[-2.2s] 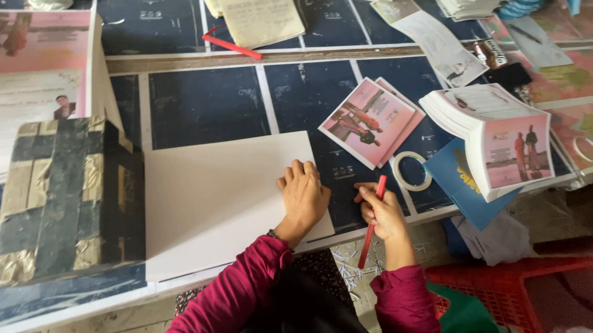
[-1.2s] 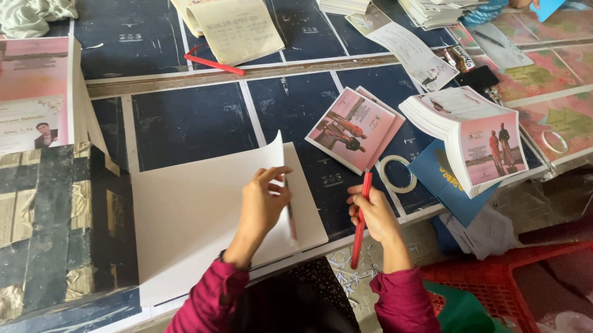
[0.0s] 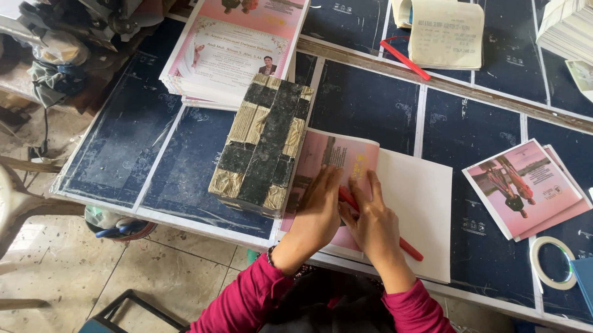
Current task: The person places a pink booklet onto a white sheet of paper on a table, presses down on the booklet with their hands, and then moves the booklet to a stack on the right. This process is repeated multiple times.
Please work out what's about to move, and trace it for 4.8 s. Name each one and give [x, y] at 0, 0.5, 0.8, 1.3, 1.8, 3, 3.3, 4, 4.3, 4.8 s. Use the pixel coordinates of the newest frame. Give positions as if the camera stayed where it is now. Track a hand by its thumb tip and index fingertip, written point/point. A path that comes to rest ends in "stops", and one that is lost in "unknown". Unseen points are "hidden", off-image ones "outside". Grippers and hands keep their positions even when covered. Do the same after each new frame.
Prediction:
red creasing stick: [380, 224] [389, 226] [416, 242] [406, 186] [397, 256] [549, 278] [542, 294] [475, 287] [468, 284] [484, 295]
pink and white invitation card: [330, 192] [327, 192] [325, 192] [322, 193] [323, 190] [526, 178] [543, 196] stops
pink and white invitation card: [412, 208] [412, 208] [412, 208] [412, 208] [412, 208] [412, 208] [347, 201] stops
left hand: [332, 204]/[342, 174] [366, 190]/[355, 168] [369, 201]/[369, 174] [357, 197]/[361, 170] [357, 211]/[356, 172] [429, 216]/[427, 211] [446, 231]/[446, 220] [454, 228]/[451, 209] [451, 228]/[454, 211] [455, 229]/[461, 209]
right hand: [340, 207]/[351, 182] [349, 210]/[352, 180] [395, 226]/[383, 208] [387, 179]/[372, 162] [376, 248]/[358, 240] [557, 239]/[549, 238] [546, 256]/[536, 249] [454, 253]/[458, 258] [438, 257]/[445, 259] [462, 266]/[461, 253]

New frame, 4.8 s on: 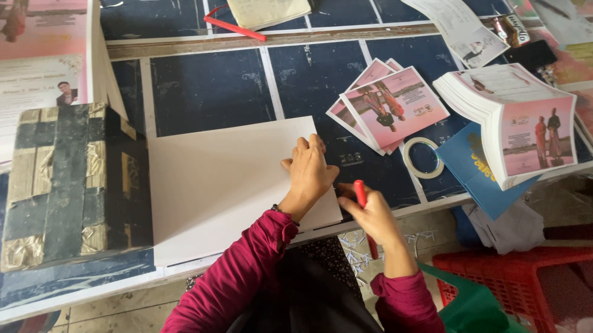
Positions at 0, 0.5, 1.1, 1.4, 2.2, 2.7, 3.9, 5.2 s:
red creasing stick: [366, 218] [349, 203] [251, 205] [251, 202] [264, 203] [284, 207] [270, 239] [418, 187]
pink and white invitation card: [241, 189] [210, 188] [173, 199] [188, 195] [192, 194] [197, 193] [204, 187] [393, 112]
pink and white invitation card: hidden [292, 168] [292, 168] [292, 168] [292, 168] [292, 168] [292, 168] [242, 188]
left hand: [326, 172]/[322, 152] [267, 171]/[262, 160] [183, 208]/[177, 186] [202, 185]/[201, 157] [225, 189]/[204, 157] [217, 188]/[215, 157] [194, 179]/[201, 173] [327, 176]/[314, 159]
right hand: [341, 203]/[339, 191] [321, 190]/[318, 179] [208, 205]/[213, 173] [212, 204]/[214, 173] [231, 201]/[221, 175] [263, 206]/[232, 204] [243, 216]/[247, 217] [414, 164]/[403, 163]

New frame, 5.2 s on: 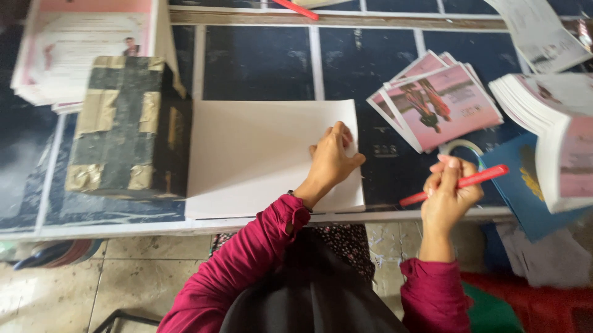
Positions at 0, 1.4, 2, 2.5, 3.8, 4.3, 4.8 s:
red creasing stick: [454, 186] [271, 173] [319, 164] [311, 214] [286, 213] [454, 175] [429, 201]
pink and white invitation card: [273, 159] [239, 159] [236, 159] [235, 159] [236, 158] [444, 83] [434, 88]
pink and white invitation card: hidden [294, 143] [294, 143] [294, 143] [294, 143] [294, 143] [263, 157]
left hand: [359, 161]/[349, 142] [229, 159]/[230, 128] [264, 166]/[256, 134] [252, 159]/[253, 132] [239, 152]/[240, 140] [348, 161]/[341, 156] [355, 169]/[353, 154]
right hand: [454, 161]/[442, 158] [241, 176]/[240, 147] [298, 156]/[293, 144] [289, 210]/[257, 199] [263, 190]/[268, 195] [449, 130]/[446, 143] [413, 166]/[411, 163]

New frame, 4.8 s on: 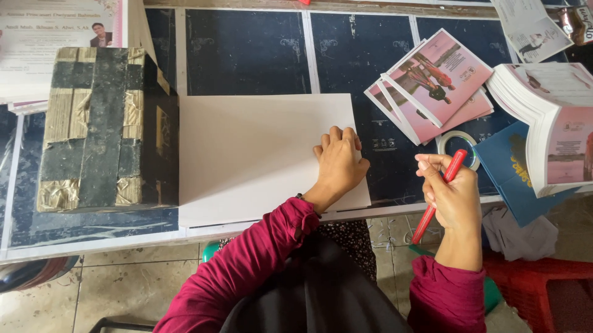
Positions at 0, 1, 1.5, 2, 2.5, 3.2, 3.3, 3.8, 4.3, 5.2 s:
red creasing stick: [438, 196] [280, 178] [294, 184] [297, 182] [320, 193] [297, 116] [302, 127] [322, 195] [315, 114] [455, 180]
pink and white invitation card: [269, 159] [204, 160] [214, 158] [219, 158] [217, 158] [225, 157] [224, 157] [224, 160] [228, 161] [439, 83]
pink and white invitation card: hidden [293, 146] [293, 146] [293, 146] [293, 146] [293, 146] [293, 146] [293, 146] [293, 146] [267, 162]
left hand: [358, 165]/[356, 149] [207, 181]/[211, 145] [252, 148]/[240, 127] [258, 147]/[252, 130] [272, 164]/[252, 129] [248, 159]/[248, 127] [247, 157]/[245, 128] [252, 160]/[245, 130] [252, 159]/[246, 131] [362, 155]/[352, 148]
right hand: [421, 161]/[418, 158] [224, 179]/[233, 147] [249, 178]/[256, 155] [252, 180]/[255, 153] [291, 181]/[273, 163] [269, 101]/[249, 93] [271, 115]/[253, 111] [292, 189]/[266, 189] [295, 97]/[282, 77] [438, 135]/[433, 150]

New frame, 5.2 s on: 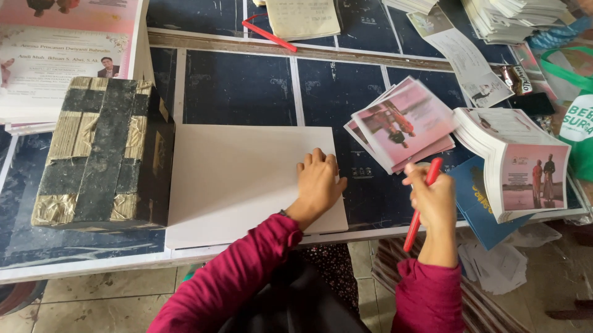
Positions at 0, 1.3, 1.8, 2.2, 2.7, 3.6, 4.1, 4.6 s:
red creasing stick: [423, 204] [269, 196] [275, 197] [300, 237] [290, 143] [279, 232] [408, 201] [387, 216]
pink and white invitation card: [255, 185] [213, 181] [215, 181] [217, 182] [226, 183] [222, 178] [397, 125] [398, 102]
left hand: [341, 182]/[333, 176] [216, 192]/[217, 155] [230, 182]/[225, 150] [240, 176]/[237, 149] [237, 179]/[236, 154] [226, 176]/[232, 162] unknown
right hand: [406, 165]/[403, 178] [221, 192]/[226, 165] [242, 196]/[232, 164] [277, 226]/[243, 217] [263, 130]/[249, 125] [256, 206]/[258, 205] [401, 161]/[402, 156] [380, 186]/[381, 174]

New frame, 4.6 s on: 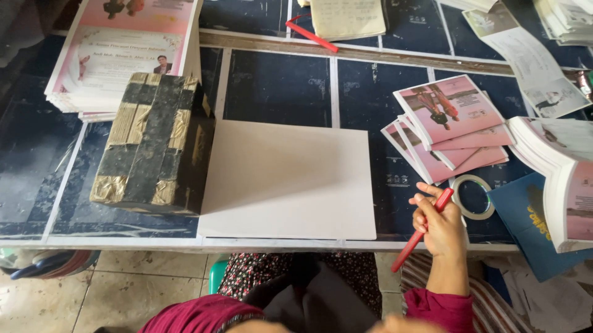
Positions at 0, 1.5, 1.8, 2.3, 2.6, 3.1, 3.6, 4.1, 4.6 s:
red creasing stick: [423, 229] [351, 202] [368, 212] [387, 217] [392, 216] [295, 196] [289, 193] [328, 207] [318, 158]
pink and white invitation card: [289, 180] [260, 173] [276, 176] [285, 177] [267, 175] [241, 171] [240, 177] [239, 177] [244, 177]
left hand: outside [304, 171]/[305, 148] [358, 180]/[350, 176] [364, 182]/[352, 173] [328, 182]/[333, 147] [212, 196]/[219, 166] [242, 164]/[251, 144] [276, 180]/[270, 153] [263, 177]/[263, 151]
right hand: [417, 196]/[419, 184] [321, 178]/[324, 166] [354, 178]/[348, 172] [374, 189]/[370, 181] [367, 191]/[366, 177] [252, 190]/[256, 164] [252, 191]/[250, 170] [308, 191]/[292, 170] [297, 146]/[281, 142]

